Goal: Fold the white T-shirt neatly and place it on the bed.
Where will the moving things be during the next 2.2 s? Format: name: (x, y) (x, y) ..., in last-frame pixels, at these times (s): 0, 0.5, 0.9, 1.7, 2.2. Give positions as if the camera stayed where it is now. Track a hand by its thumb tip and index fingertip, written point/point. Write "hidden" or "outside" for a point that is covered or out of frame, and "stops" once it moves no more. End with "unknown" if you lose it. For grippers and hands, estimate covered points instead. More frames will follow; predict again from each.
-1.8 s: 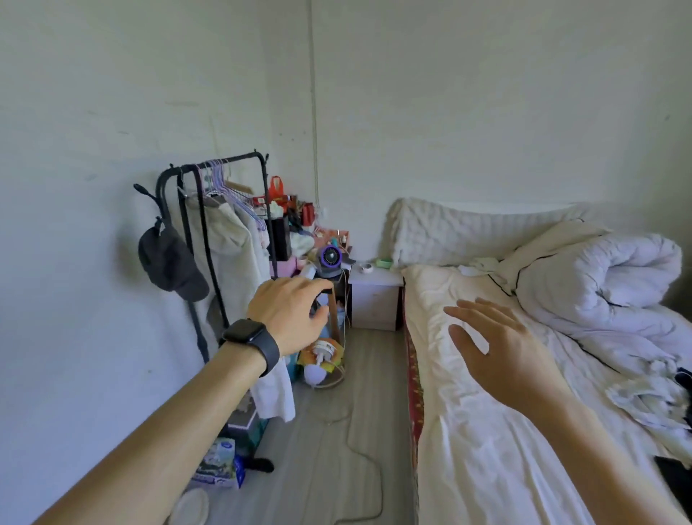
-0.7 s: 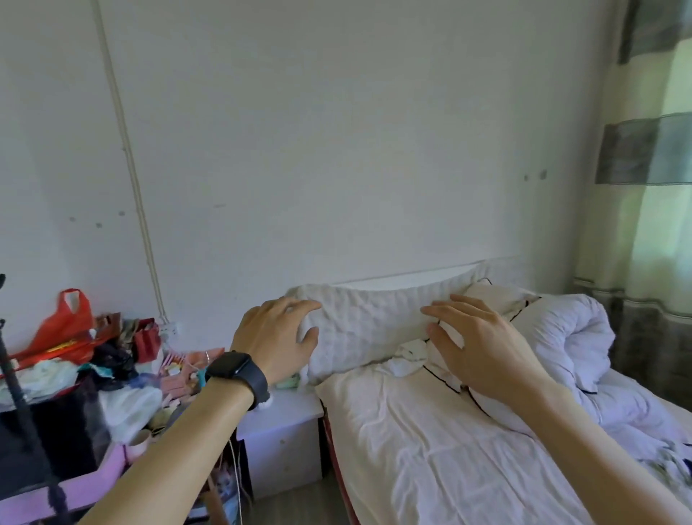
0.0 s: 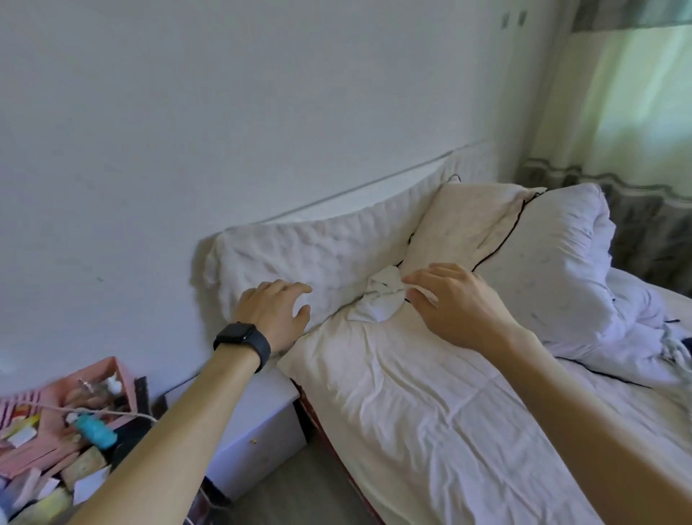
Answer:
white T-shirt with red lettering: (381, 294) (381, 294) (381, 294) (379, 293) (381, 314)
left hand: (307, 301)/(309, 284) (319, 325)/(323, 323) (318, 339)/(322, 345) (366, 317)/(362, 317) (387, 288)/(392, 289)
right hand: (412, 288)/(401, 277) (368, 312)/(367, 313) (359, 355)/(361, 363) (361, 348)/(371, 359) (398, 303)/(394, 298)

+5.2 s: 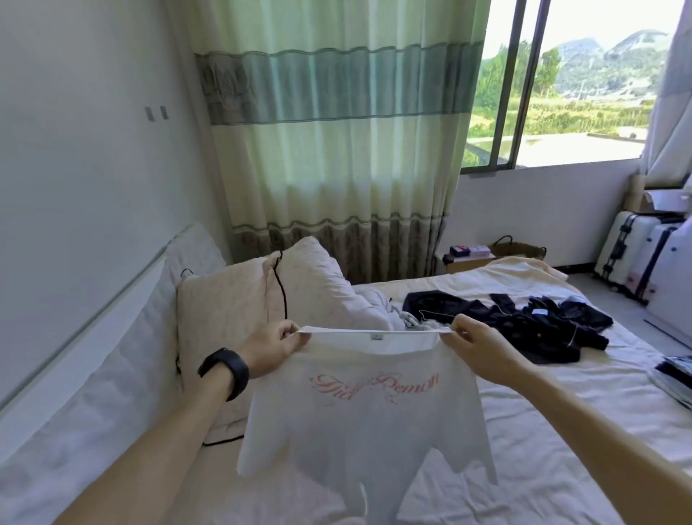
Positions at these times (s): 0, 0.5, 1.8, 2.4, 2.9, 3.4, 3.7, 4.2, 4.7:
white T-shirt with red lettering: (370, 417) (371, 457) outside (369, 520) (365, 510) outside outside outside outside
left hand: (311, 332)/(303, 347) (315, 373)/(301, 378) (291, 437)/(280, 459) (318, 468)/(311, 452) outside outside outside (359, 504)/(353, 477) (422, 456)/(421, 455)
right hand: (444, 333)/(464, 345) (442, 395)/(453, 401) (449, 424)/(471, 440) (396, 463)/(412, 454) outside outside outside (436, 515)/(453, 519) (451, 495)/(449, 500)

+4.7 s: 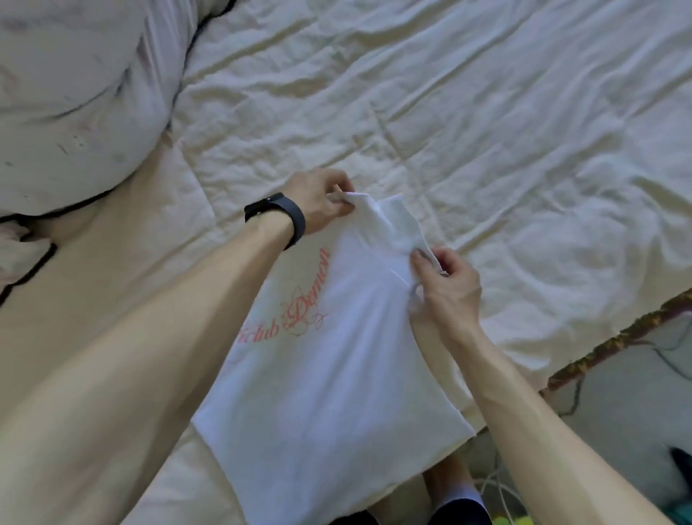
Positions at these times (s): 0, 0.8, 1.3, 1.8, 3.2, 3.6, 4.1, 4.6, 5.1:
white T-shirt with red lettering: (324, 368) (329, 364) (307, 394) (317, 387) (305, 369) (287, 398) (274, 400) (316, 366) (317, 380)
left hand: (349, 204)/(347, 201) (393, 209)/(400, 212) (256, 318)/(266, 294) (344, 228)/(340, 234) (235, 384)/(180, 378) (169, 396)/(166, 403) (158, 398)/(141, 404) (238, 424)/(222, 395) (206, 385)/(200, 379)
right hand: (416, 255)/(412, 262) (414, 268)/(418, 268) (362, 366)/(372, 359) (386, 310)/(391, 311) (298, 312)/(292, 271) (158, 356)/(142, 325) (127, 361)/(132, 352) (268, 334)/(240, 340) (162, 319)/(190, 311)

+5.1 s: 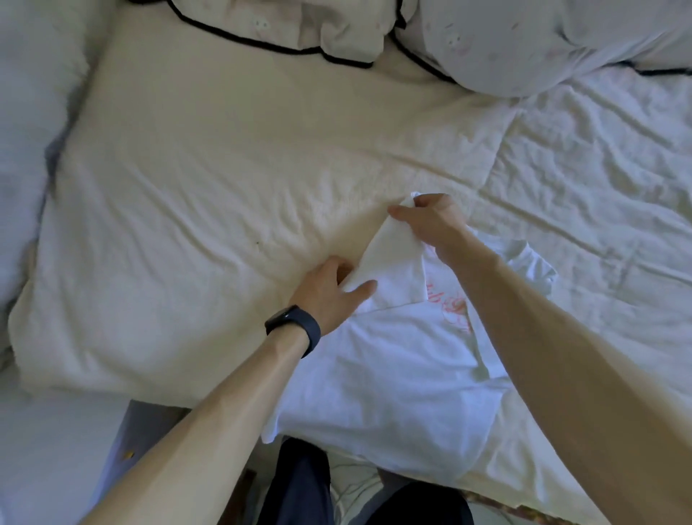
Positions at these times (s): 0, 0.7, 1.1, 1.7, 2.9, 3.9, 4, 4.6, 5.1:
white T-shirt with red lettering: (405, 352) (411, 336) (411, 336) (411, 336) (427, 452) (431, 338) (432, 337) (435, 338) (436, 331)
left hand: (372, 283)/(352, 266) (381, 252)/(394, 218) (404, 290)/(416, 249) (329, 368)/(305, 322) outside/(278, 511) (375, 232)/(361, 249) (376, 232)/(362, 250) (329, 337)/(320, 335) (409, 333)/(419, 296)
right hand: (389, 207)/(401, 220) (394, 272)/(406, 243) (481, 304)/(515, 282) (463, 435)/(487, 438) outside (558, 321)/(551, 330) (554, 321)/(547, 327) (510, 423)/(512, 421) (421, 342)/(442, 312)

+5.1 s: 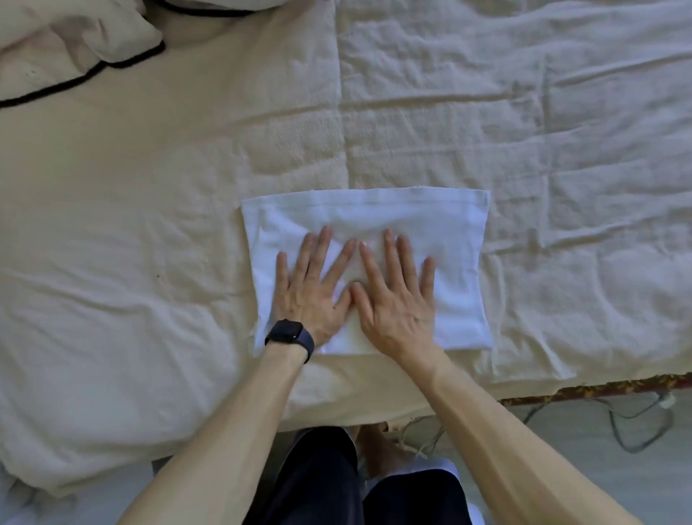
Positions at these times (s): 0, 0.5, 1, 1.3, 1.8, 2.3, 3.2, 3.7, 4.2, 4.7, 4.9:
white T-shirt with red lettering: (368, 271) (368, 271) (368, 271) (360, 260) (355, 263) (343, 257) (315, 283) (321, 265) (328, 332) (328, 388) (325, 368)
left hand: (347, 283)/(341, 243) (374, 275)/(361, 234) (480, 332)/(475, 286) (445, 304)/(435, 298) (489, 317)/(490, 311) (417, 316)/(416, 311) (252, 345)/(255, 345) (269, 330)/(258, 339) (271, 417)/(265, 419) (260, 472)/(268, 451) (286, 425)/(279, 404)
right hand: (361, 286)/(368, 245) (406, 289)/(419, 244) (549, 327)/(534, 287) (536, 273)/(529, 286) (442, 207)/(462, 215) (445, 220)/(444, 216) (206, 241)/(216, 236) (347, 328)/(359, 336) (372, 412)/(373, 422) (387, 470)/(384, 452) (376, 398)/(374, 399)

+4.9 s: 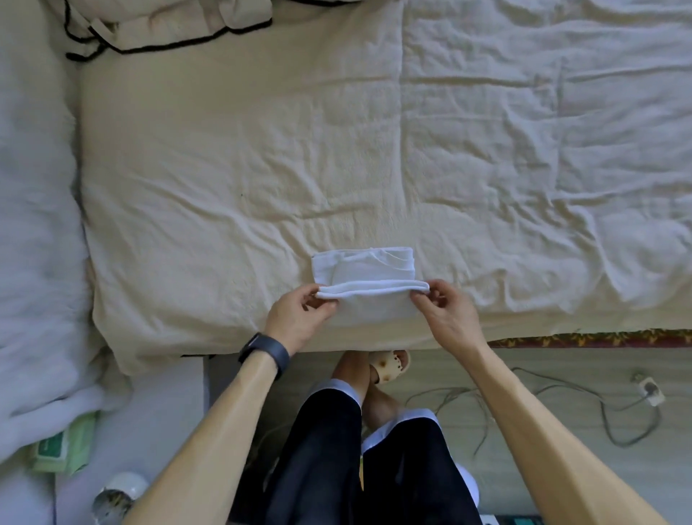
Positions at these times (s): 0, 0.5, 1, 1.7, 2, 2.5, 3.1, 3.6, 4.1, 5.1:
white T-shirt with red lettering: (365, 285) (367, 310) (366, 295) (362, 278) (364, 280) (424, 246) hidden hidden hidden hidden
left hand: (342, 304)/(334, 293) (325, 363)/(361, 331) (332, 346)/(338, 325) (314, 263)/(317, 281) (320, 257)/(317, 273) (390, 198)/(386, 210) unknown
right hand: (414, 291)/(412, 292) (413, 369)/(410, 358) (416, 342)/(418, 334) (407, 244)/(405, 254) (397, 252)/(411, 264) (497, 228)/(485, 227) unknown

